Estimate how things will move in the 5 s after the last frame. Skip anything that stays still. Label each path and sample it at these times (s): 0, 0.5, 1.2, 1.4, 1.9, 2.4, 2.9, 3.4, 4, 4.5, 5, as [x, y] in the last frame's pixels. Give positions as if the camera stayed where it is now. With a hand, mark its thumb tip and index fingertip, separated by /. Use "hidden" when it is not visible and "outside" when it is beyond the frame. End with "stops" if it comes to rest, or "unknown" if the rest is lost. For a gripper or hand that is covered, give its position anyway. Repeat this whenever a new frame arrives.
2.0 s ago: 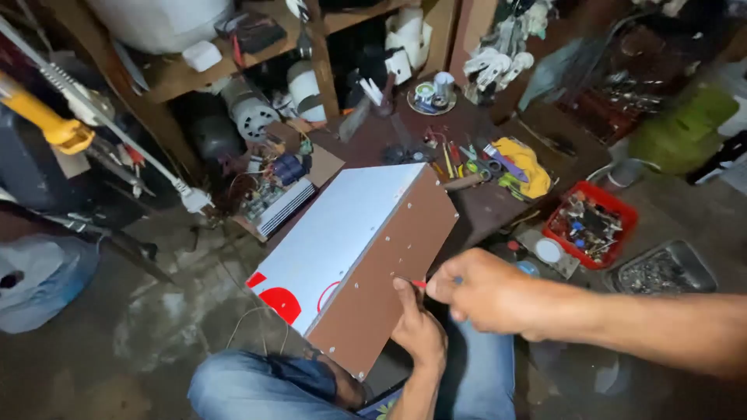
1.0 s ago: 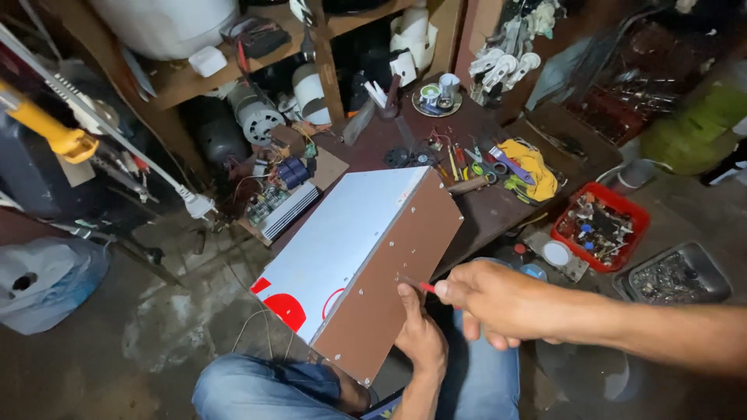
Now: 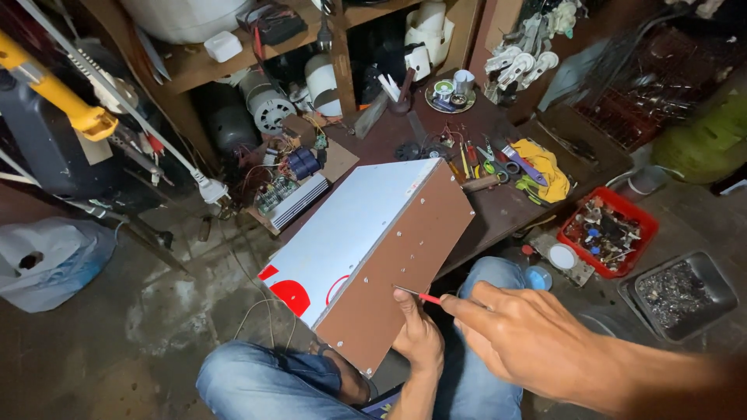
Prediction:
red-handled screwdriver: [439, 301] [458, 306] [456, 308] [442, 307] [434, 306] [437, 303] [445, 309] [458, 311] [443, 303] [432, 300] [462, 313]
left hand: [397, 293]/[392, 282] [398, 295]/[377, 281] [398, 298]/[390, 287] [397, 296]/[395, 282] [404, 297]/[393, 289] [399, 301]/[382, 283] [398, 296]/[399, 286] [401, 301]/[385, 286] [402, 301]/[390, 285] [423, 307]/[402, 297] [400, 296]/[401, 285]
right hand: [465, 327]/[441, 298] [467, 331]/[442, 298] [489, 333]/[441, 305] [445, 309]/[438, 312] [424, 313]/[471, 328] [444, 304]/[435, 292] [463, 330]/[431, 295] [465, 325]/[468, 312] [445, 294]/[476, 326] [419, 306]/[455, 294] [452, 291]/[453, 323]

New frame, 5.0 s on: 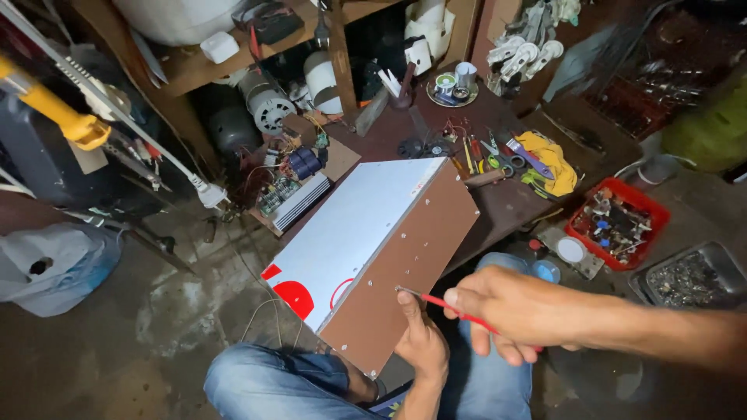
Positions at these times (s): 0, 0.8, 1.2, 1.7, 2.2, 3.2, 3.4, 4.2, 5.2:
brown and white box enclosure: [371, 255] [359, 263] stops
red-handled screwdriver: [462, 314] [478, 232] [498, 263] [477, 303] [465, 301] [465, 287] [469, 288] [453, 275] [450, 276]
left hand: [400, 296]/[402, 284] [407, 296]/[413, 322] [433, 271]/[435, 279] [421, 280]/[407, 261] [422, 278]/[408, 265] [428, 270]/[417, 259] [431, 271]/[419, 258] [432, 259]/[436, 264] [424, 266]/[413, 255]
right hand: [452, 292]/[453, 324] [457, 256]/[467, 224] [504, 284]/[496, 258] [490, 328]/[479, 297] [480, 327]/[468, 294] [482, 312]/[469, 285] [484, 306]/[469, 293] [487, 307]/[466, 282] [498, 310]/[456, 272]

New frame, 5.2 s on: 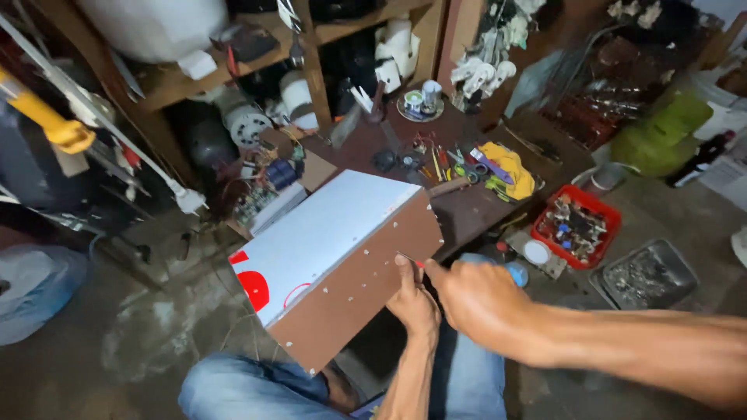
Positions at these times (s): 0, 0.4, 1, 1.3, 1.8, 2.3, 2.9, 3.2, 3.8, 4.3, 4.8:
red-handled screwdriver: [423, 265] [425, 258] [449, 276] [422, 262] [459, 280] [456, 264] [450, 259] stops
left hand: [400, 259]/[389, 250] [398, 256]/[393, 253] [400, 249]/[405, 254] [400, 255]/[410, 274] [401, 257]/[390, 250] [420, 252]/[401, 242] [414, 249]/[401, 243] [413, 248]/[402, 243] [414, 247]/[395, 239] stops
right hand: [467, 293]/[428, 261] [443, 275]/[446, 287] [436, 260]/[432, 271] [430, 273]/[447, 276] [450, 259]/[441, 286] [467, 277]/[453, 256] [463, 272]/[449, 255] [460, 274]/[448, 254] [458, 272]/[447, 257] stops

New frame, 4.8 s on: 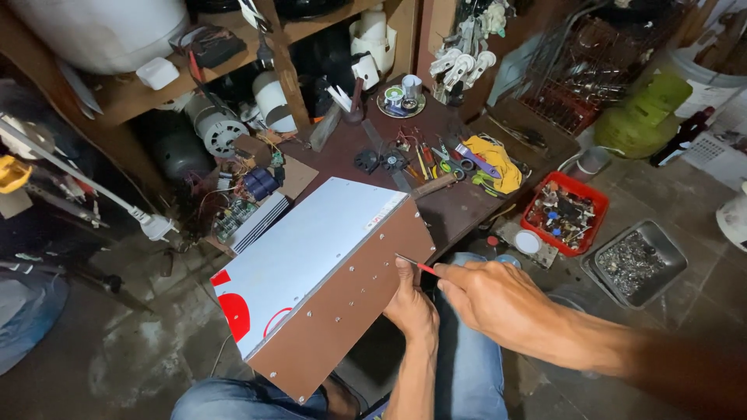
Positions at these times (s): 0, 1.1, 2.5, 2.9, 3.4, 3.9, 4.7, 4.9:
red-handled screwdriver: [437, 273] [444, 271] [454, 280] [427, 265] [431, 269] [427, 264] [461, 264] [459, 266]
left hand: [399, 260]/[378, 252] [398, 251]/[384, 251] [400, 250]/[389, 250] [407, 264]/[405, 265] [398, 253]/[390, 253] [397, 255]/[396, 260] [409, 253]/[398, 244] [414, 250]/[403, 250]
right hand: [448, 286]/[433, 272] [460, 285]/[440, 268] [444, 265]/[434, 276] [451, 294]/[446, 283] [439, 275]/[439, 283] [434, 262]/[430, 276] [470, 276]/[456, 254] [470, 278]/[453, 254]

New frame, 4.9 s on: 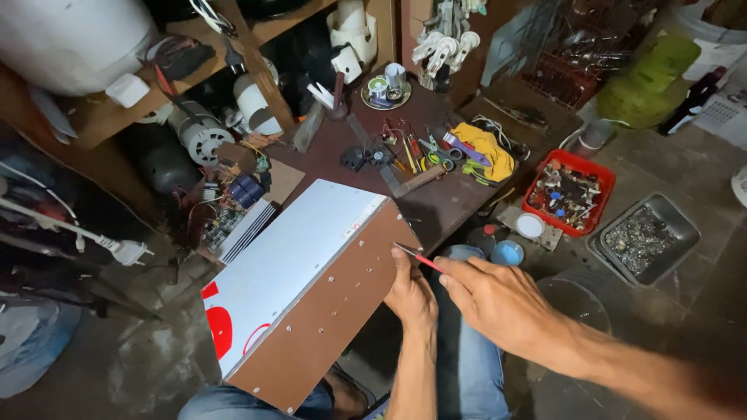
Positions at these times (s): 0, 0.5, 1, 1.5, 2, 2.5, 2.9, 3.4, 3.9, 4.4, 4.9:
red-handled screwdriver: [439, 268] [436, 267] [434, 266] [433, 266] [418, 263] [427, 265] [417, 262] [420, 259] [444, 281] [433, 268] [434, 264]
left hand: [398, 251]/[387, 252] [399, 252]/[382, 245] [399, 253]/[380, 246] [392, 242]/[391, 246] [399, 258]/[411, 262] [394, 250]/[393, 249] [394, 252]/[410, 277] [401, 256]/[401, 255] [395, 258]/[390, 258] stops
right hand: [449, 281]/[433, 256] [447, 280]/[434, 260] [447, 280]/[433, 262] [444, 265]/[433, 266] [453, 288]/[430, 268] [437, 266]/[443, 286] [447, 292]/[427, 258] [446, 283]/[433, 262] [428, 266]/[430, 279] [456, 288]/[428, 257] [442, 262]/[436, 255]

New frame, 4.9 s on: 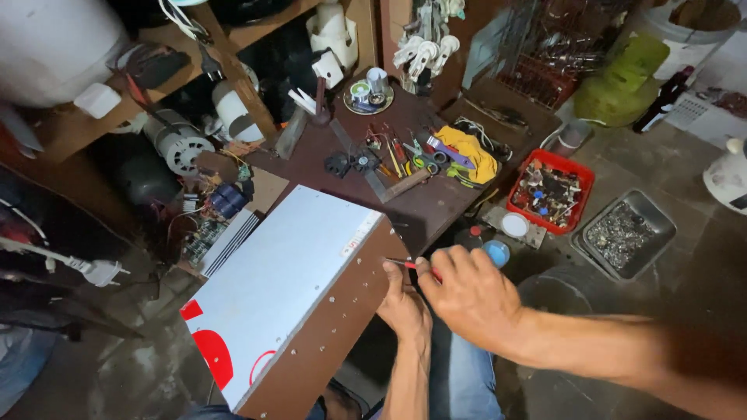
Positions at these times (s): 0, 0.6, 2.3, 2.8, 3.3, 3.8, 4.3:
brown and white box enclosure: [296, 299] [297, 300] [276, 350] [290, 417] outside outside outside
red-handled screwdriver: [425, 272] [465, 269] [407, 190] [410, 186] [409, 189] stops
left hand: [387, 265]/[384, 263] [387, 268]/[364, 261] [371, 312]/[344, 296] unknown
right hand: [433, 270]/[427, 263] [468, 259]/[450, 268] [410, 201]/[409, 188] [407, 197]/[411, 187] [410, 201]/[408, 191] stops

